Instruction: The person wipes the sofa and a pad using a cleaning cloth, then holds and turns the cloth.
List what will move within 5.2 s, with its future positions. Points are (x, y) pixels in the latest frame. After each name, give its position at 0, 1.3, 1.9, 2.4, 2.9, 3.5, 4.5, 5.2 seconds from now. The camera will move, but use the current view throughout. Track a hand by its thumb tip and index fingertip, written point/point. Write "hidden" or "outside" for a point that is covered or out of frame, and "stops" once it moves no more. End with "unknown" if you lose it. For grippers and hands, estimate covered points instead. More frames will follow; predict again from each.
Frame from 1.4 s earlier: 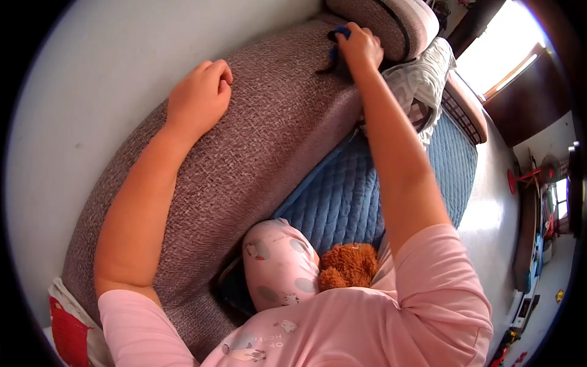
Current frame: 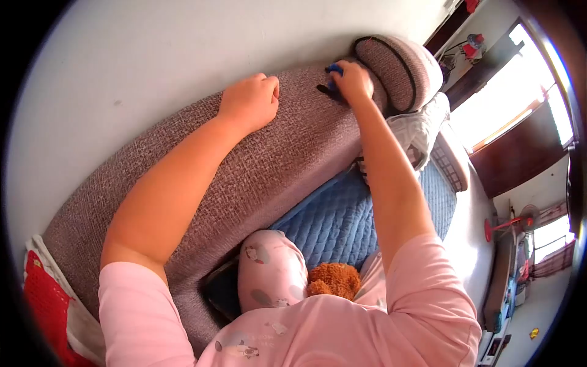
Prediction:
blue and black cleaning cloth: (334, 81) (297, 127) (320, 74) (297, 131) (339, 76) (300, 153) (303, 158) (364, 99)
left hand: (271, 97)/(270, 98) (271, 94)/(269, 94) (298, 118)/(303, 104) (280, 105)/(284, 75) (278, 108)/(289, 82) (280, 107)/(289, 80) (278, 106)/(290, 85) (277, 107)/(292, 89)
right hand: (332, 72)/(336, 66) (291, 112)/(294, 102) (324, 59)/(329, 57) (296, 121)/(297, 107) (340, 64)/(346, 59) (297, 141)/(298, 126) (303, 149)/(309, 135) (367, 85)/(375, 83)

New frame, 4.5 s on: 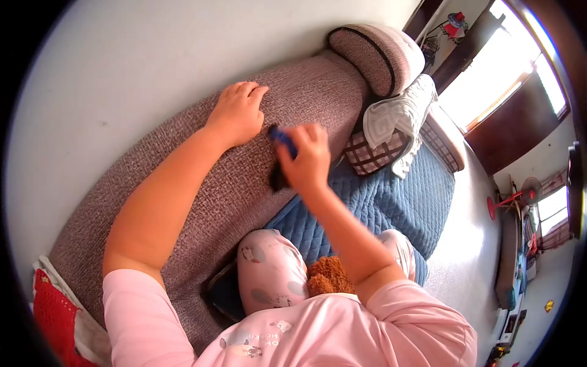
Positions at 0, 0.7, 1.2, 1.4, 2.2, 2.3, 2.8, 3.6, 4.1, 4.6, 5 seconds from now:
blue and black cleaning cloth: (282, 154) (342, 90) (280, 163) (304, 108) (272, 144) (276, 138) (315, 78) (390, 201) (434, 225) (419, 230) (414, 229)
left hand: (254, 108)/(263, 85) (252, 108)/(265, 90) (239, 105)/(254, 91) (241, 105)/(256, 92) (248, 106)/(260, 79) (248, 105)/(260, 79) (250, 106)/(261, 81) (239, 109)/(254, 92) (427, 184)/(423, 183) (380, 205)/(376, 203) (366, 202)/(365, 204)
right hand: (281, 146)/(285, 132) (344, 75)/(351, 72) (272, 138)/(279, 128) (305, 84)/(309, 80) (264, 123)/(267, 114) (266, 114)/(269, 106) (313, 66)/(318, 62) (398, 178)/(386, 168) (429, 214)/(427, 206) (422, 218)/(416, 225) (418, 217)/(411, 224)

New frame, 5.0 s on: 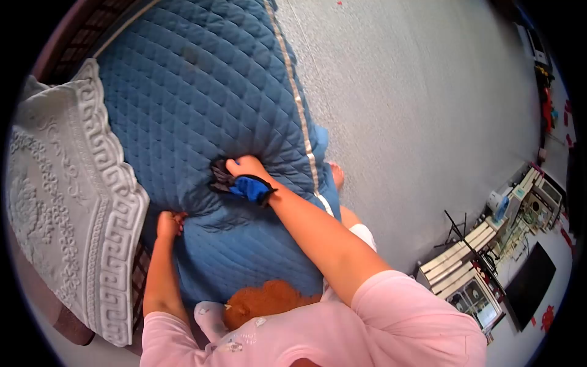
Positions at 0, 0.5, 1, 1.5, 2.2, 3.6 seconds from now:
blue and black cleaning cloth: (240, 184) (316, 211) hidden hidden hidden hidden
left hand: (182, 213)/(185, 219) (262, 278)/(251, 269) unknown
right hand: (224, 160)/(232, 172) (293, 203)/(281, 192) unknown

